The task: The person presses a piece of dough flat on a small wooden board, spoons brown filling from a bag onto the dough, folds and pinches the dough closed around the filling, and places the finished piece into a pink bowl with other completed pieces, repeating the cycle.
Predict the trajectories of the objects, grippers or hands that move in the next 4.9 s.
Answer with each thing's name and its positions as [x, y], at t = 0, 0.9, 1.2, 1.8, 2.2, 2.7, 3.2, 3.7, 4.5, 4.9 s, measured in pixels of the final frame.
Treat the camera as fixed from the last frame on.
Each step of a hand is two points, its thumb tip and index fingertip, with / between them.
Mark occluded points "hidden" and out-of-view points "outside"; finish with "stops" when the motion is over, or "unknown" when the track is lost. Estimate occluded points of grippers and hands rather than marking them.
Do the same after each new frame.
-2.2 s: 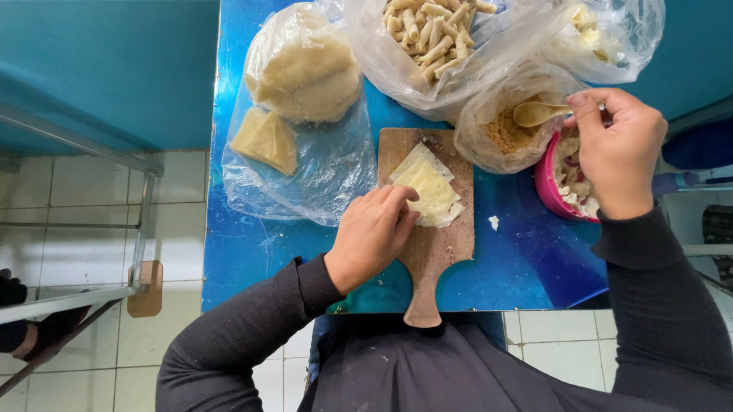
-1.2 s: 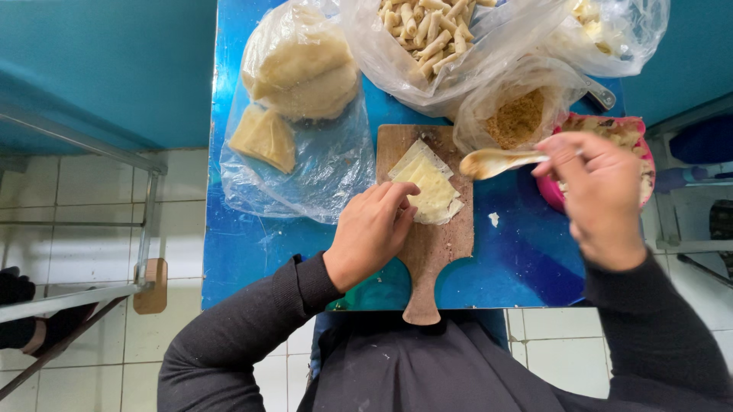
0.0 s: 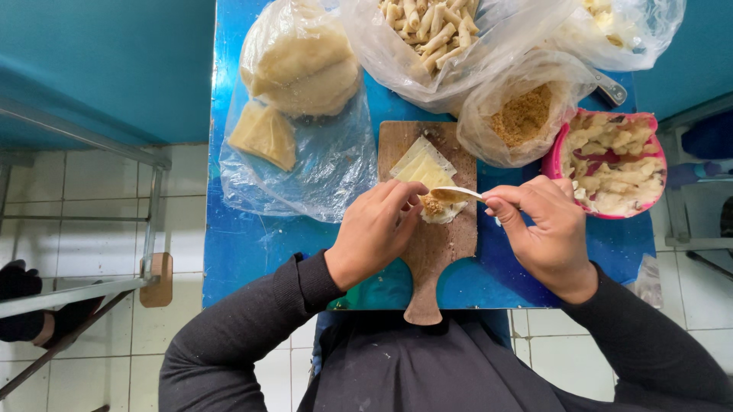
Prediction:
white plastic spoon: [463, 193] [541, 131] stops
left hand: [416, 210]/[423, 193] [428, 210]/[437, 189] [430, 204]/[436, 189] [423, 213]/[426, 207] [423, 216]/[424, 210] [425, 219]/[428, 209] [422, 209]/[422, 204] [419, 198]/[419, 195] [421, 198]/[418, 195] [418, 204]/[421, 198]
right hand: [490, 199]/[491, 194] [467, 209]/[473, 200] [461, 210]/[468, 206] [449, 214]/[440, 204] [451, 211]/[450, 200] [447, 220]/[439, 203] [440, 205]/[444, 202] [442, 198]/[441, 194] [434, 194]/[441, 189] [440, 208]/[438, 194]

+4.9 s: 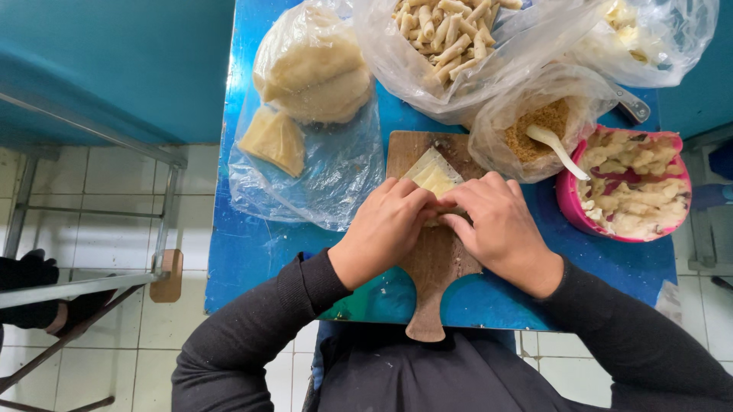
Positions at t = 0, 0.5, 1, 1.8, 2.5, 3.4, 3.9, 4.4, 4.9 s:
white plastic spoon: [557, 145] [557, 145] [557, 145] [557, 145] hidden [541, 125] [548, 116] [570, 122] [492, 178]
thin pale dough wrapper: [439, 197] [436, 188] [437, 186] [443, 175] hidden hidden hidden hidden hidden
left hand: [426, 214]/[429, 209] [422, 200]/[428, 198] [419, 208]/[430, 195] [428, 196]/[429, 160] [435, 192]/[426, 183] [420, 205]/[413, 196] [423, 205]/[416, 193] [425, 208]/[419, 190] [418, 205]/[415, 186]
right hand: [449, 220]/[447, 205] [443, 198]/[444, 192] [445, 197]/[442, 191] [460, 181]/[458, 157] [515, 97]/[522, 47] [541, 144]/[538, 126] [566, 101]/[560, 103] [607, 102]/[593, 106] [530, 166]/[515, 164]

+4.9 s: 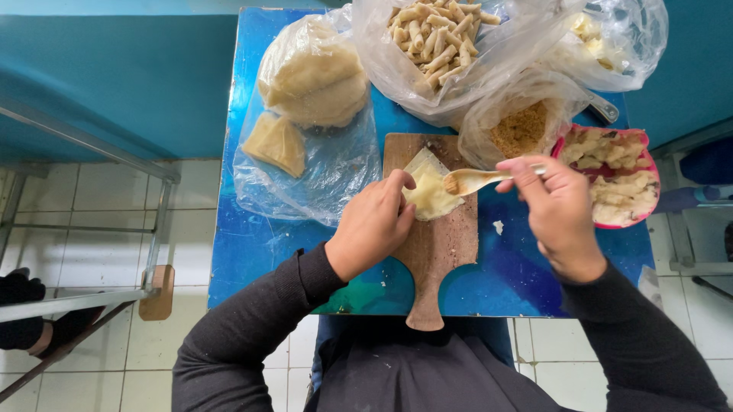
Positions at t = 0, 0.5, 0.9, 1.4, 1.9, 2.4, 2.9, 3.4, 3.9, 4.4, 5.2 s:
white plastic spoon: [481, 179] [448, 202] [441, 212] [530, 138] [520, 149] stops
left hand: [412, 207]/[409, 188] [415, 203]/[409, 179] [413, 207]/[411, 174] [424, 204]/[421, 171] [426, 211]/[431, 173] [427, 214]/[431, 177] [424, 217]/[431, 208] [431, 233]/[426, 211] [427, 200]/[423, 194] [427, 210]/[425, 202] [415, 207]/[418, 201]
right hand: [516, 166]/[502, 166] [475, 231]/[457, 216] [469, 247]/[447, 232] [535, 158]/[535, 152] [455, 205]/[465, 198] [454, 209]/[462, 199] [453, 207]/[451, 189] [446, 211]/[445, 205] [440, 197]/[448, 197] [448, 205]/[442, 196] [439, 204]/[438, 196]

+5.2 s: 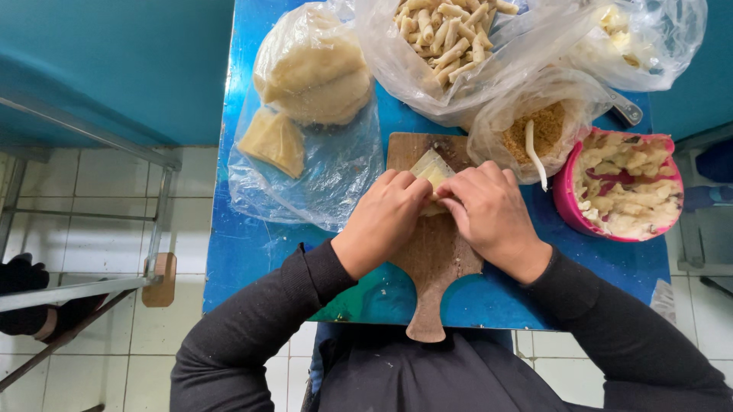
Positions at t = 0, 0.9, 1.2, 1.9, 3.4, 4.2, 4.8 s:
white plastic spoon: [533, 152] [533, 152] [533, 152] [533, 152] [534, 134] [560, 121] [477, 175]
left hand: [418, 207]/[422, 201] [421, 202]/[422, 198] [416, 200]/[424, 187] [428, 191]/[434, 174] [420, 193]/[407, 184] [419, 191]/[409, 187] [415, 193]/[412, 178]
right hand: [444, 204]/[443, 196] [442, 194]/[443, 191] [452, 197]/[436, 186] [454, 176]/[451, 163] [535, 155]/[527, 142] [601, 102]/[589, 108] [510, 161]/[500, 162]

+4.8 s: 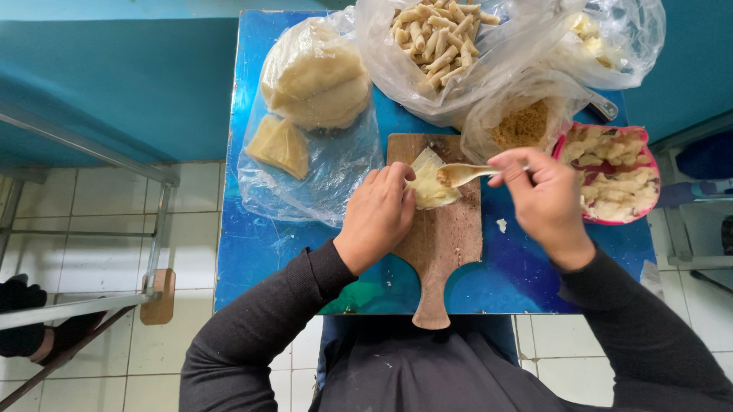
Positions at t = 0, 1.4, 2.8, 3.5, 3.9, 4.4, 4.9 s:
white plastic spoon: [472, 173] [520, 145] stops
thin pale dough wrapper: [431, 187] [435, 187] [436, 181] [435, 176] stops
left hand: [413, 193]/[410, 179] [423, 196]/[431, 172] [434, 201]/[428, 197] [423, 189]/[423, 186] [418, 195]/[422, 190] [412, 185]/[419, 183] [409, 190]/[419, 185]
right hand: [502, 158]/[493, 160] [449, 200]/[458, 191] [444, 206]/[443, 195] [440, 190]/[445, 185] [441, 195]/[436, 187] [439, 186]/[439, 180] [440, 183]/[437, 181]

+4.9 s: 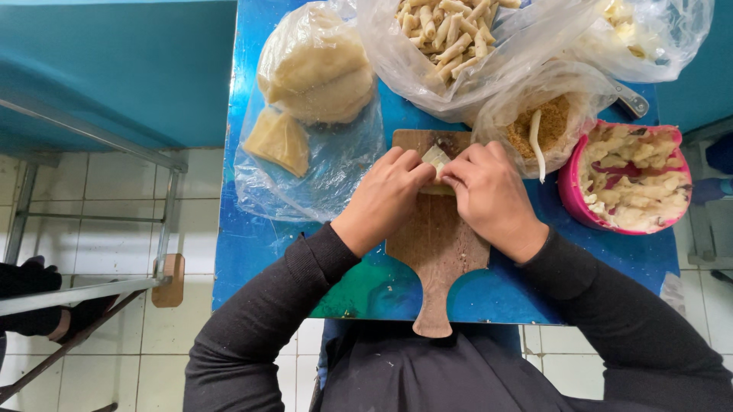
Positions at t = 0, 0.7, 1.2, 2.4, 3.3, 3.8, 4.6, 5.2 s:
white plastic spoon: [535, 142] [535, 142] [535, 142] hidden [558, 110] [571, 117] [456, 168] [544, 137]
thin pale dough wrapper: [439, 172] [438, 167] [435, 159] [464, 131] hidden hidden hidden hidden
left hand: [416, 185]/[425, 181] [416, 183]/[422, 174] [417, 180]/[424, 166] [437, 183]/[428, 148] [421, 173]/[411, 170] [422, 176]/[421, 158] [421, 175]/[423, 154] [428, 172]/[432, 147]
right hand: [448, 179]/[445, 177] [446, 175]/[443, 167] [447, 170]/[438, 160] [483, 133]/[482, 118] [572, 109]/[571, 112] [615, 93]/[605, 100] [471, 186]/[471, 177] [536, 166]/[543, 137]

